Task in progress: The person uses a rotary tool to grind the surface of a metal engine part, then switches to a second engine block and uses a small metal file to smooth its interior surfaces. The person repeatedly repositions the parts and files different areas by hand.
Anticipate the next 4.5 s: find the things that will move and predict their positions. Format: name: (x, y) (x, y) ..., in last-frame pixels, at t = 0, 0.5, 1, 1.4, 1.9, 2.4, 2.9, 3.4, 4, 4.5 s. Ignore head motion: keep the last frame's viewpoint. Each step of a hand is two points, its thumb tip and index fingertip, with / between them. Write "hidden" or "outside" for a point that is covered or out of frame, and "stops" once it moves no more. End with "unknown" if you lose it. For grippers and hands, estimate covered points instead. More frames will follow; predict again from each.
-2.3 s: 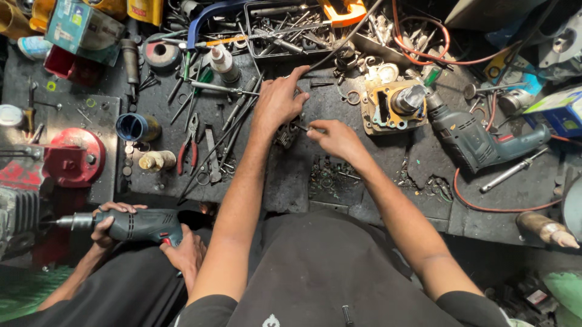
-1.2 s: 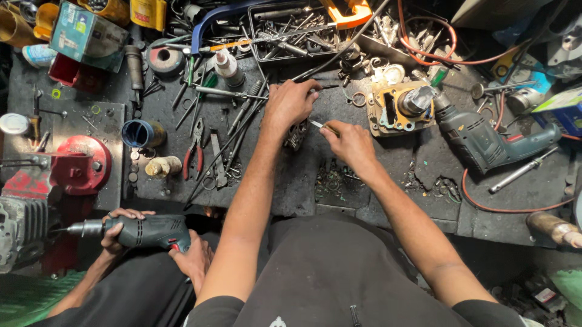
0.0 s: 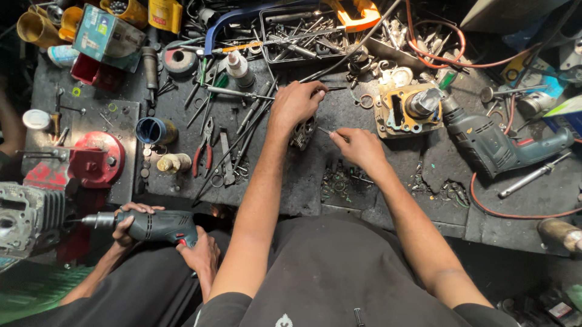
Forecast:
small grey metal cylinder head: (303, 130) (302, 132) (302, 132) (300, 131) (299, 130) (297, 132) (295, 138) (295, 149) (300, 147) (303, 147)
small thin metal file: (330, 133) (326, 139) (328, 134) (321, 132) (329, 143) (330, 144) (314, 143) (315, 146) (317, 141) (319, 143)
left hand: (323, 93)/(324, 89) (324, 95)/(325, 90) (324, 95)/(324, 90) (322, 94)/(323, 89) (320, 94)/(321, 89) (319, 95)/(318, 90) (306, 106)/(307, 101) (288, 128)/(289, 122) (293, 126)/(292, 120) (294, 126)/(293, 120)
right hand: (329, 141)/(333, 141) (327, 139)/(329, 132) (325, 136)/(328, 129) (323, 135)/(324, 129) (325, 142)/(324, 140) (322, 146)/(324, 143) (317, 149)/(316, 141) (319, 149)/(320, 145) (321, 148)/(320, 140) (330, 143)/(331, 139)

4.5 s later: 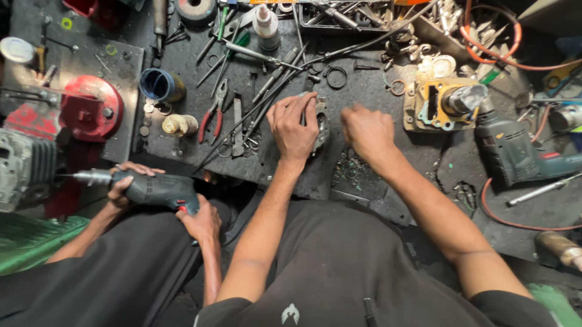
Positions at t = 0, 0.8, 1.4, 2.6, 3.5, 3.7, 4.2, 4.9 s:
small grey metal cylinder head: (317, 125) (319, 126) (317, 126) (352, 122) (360, 133) (349, 133) (323, 150) (316, 146)
small thin metal file: (334, 124) (336, 127) (335, 122) (398, 144) (373, 148) (371, 150) (349, 149) (372, 167)
left hand: (313, 101)/(313, 95) (315, 103)/(315, 97) (312, 103)/(313, 97) (297, 108)/(309, 91) (371, 111)/(370, 95) (344, 122)/(348, 113) (329, 132)/(328, 118) (325, 125)/(324, 122)
right hand: (346, 125)/(346, 121) (341, 136)/(342, 131) (337, 134)/(339, 132) (401, 138)/(398, 133) (382, 141)/(376, 141) (374, 146)/(371, 144) (354, 147)/(347, 151) (377, 148)/(372, 146)

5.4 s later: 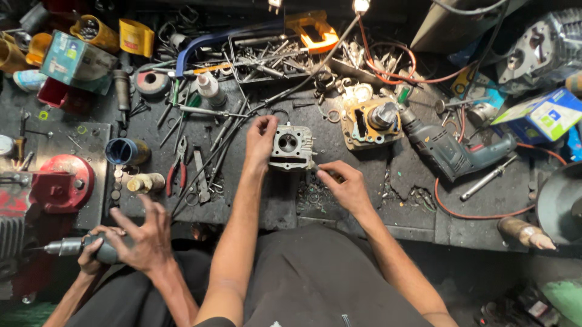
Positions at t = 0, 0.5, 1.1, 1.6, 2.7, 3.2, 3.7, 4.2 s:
small thin metal file: (326, 172) (300, 140) (306, 145) (302, 138) (303, 140) (303, 146) (300, 153) (348, 170)
left hand: (278, 118)/(280, 117) (278, 116)/(282, 114) (283, 118)/(289, 116) (283, 117)/(290, 114) (285, 121)/(292, 120) (279, 129)/(276, 122) (275, 132)/(276, 128) (283, 134)/(272, 124)
right hand: (320, 173)/(321, 166) (302, 144)/(306, 143) (315, 146)/(308, 146) (309, 142)/(306, 140) (311, 144)/(308, 143) (311, 150)/(309, 149) (309, 161)/(306, 158) (347, 175)/(351, 155)

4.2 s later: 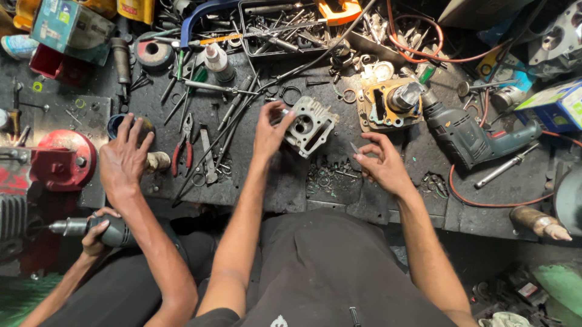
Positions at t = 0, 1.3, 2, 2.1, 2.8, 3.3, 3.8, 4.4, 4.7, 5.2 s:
small thin metal file: (358, 153) (311, 132) (317, 126) (312, 133) (315, 125) (315, 125) (315, 136) stops
left hand: (292, 113)/(279, 102) (304, 96)/(305, 93) stops
right hand: (357, 159)/(361, 138) (311, 139)/(314, 133) (315, 132)/(317, 130) (312, 137)/(313, 133) (318, 132)/(317, 130) (320, 129)/(319, 128) (319, 132)/(316, 130) (325, 130)/(321, 130) (329, 121)/(332, 119) (319, 137)/(320, 134)

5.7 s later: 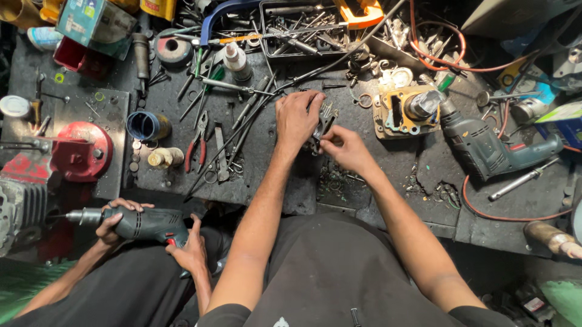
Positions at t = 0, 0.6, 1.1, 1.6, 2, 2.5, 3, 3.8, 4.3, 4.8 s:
small thin metal file: (326, 139) (329, 138) (324, 134) (334, 144) (332, 142) (337, 133) (332, 138) (333, 134) (328, 127) (327, 130)
right hand: (325, 140)/(327, 137) (327, 136)/(329, 135) (325, 139)/(329, 135) (336, 144)/(338, 140) (327, 150)/(326, 136) (330, 142)/(331, 132) (332, 143)/(329, 134) (330, 138)/(330, 129) stops

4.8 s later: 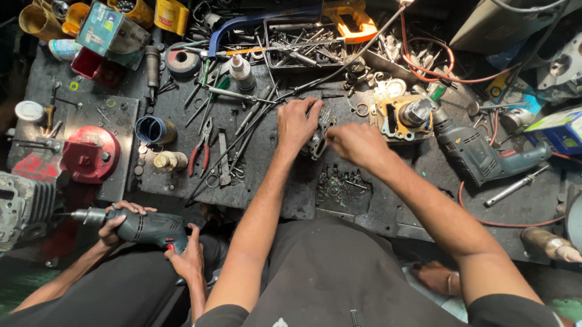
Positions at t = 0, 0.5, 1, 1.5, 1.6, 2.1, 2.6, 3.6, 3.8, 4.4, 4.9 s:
small thin metal file: (326, 139) (330, 131) (330, 144) (327, 139) (325, 142) (322, 147) (332, 133) (328, 124) (331, 125) (325, 138) (332, 126)
right hand: (330, 143)/(330, 136) (333, 138)/(336, 136) (331, 148)/(334, 144) (327, 145)/(329, 140) (324, 146)/(325, 140) (323, 151)/(325, 145) (324, 143)/(329, 137) (333, 134)/(336, 126) (334, 134)/(337, 128) (331, 137)/(336, 133) (333, 133)/(338, 129)

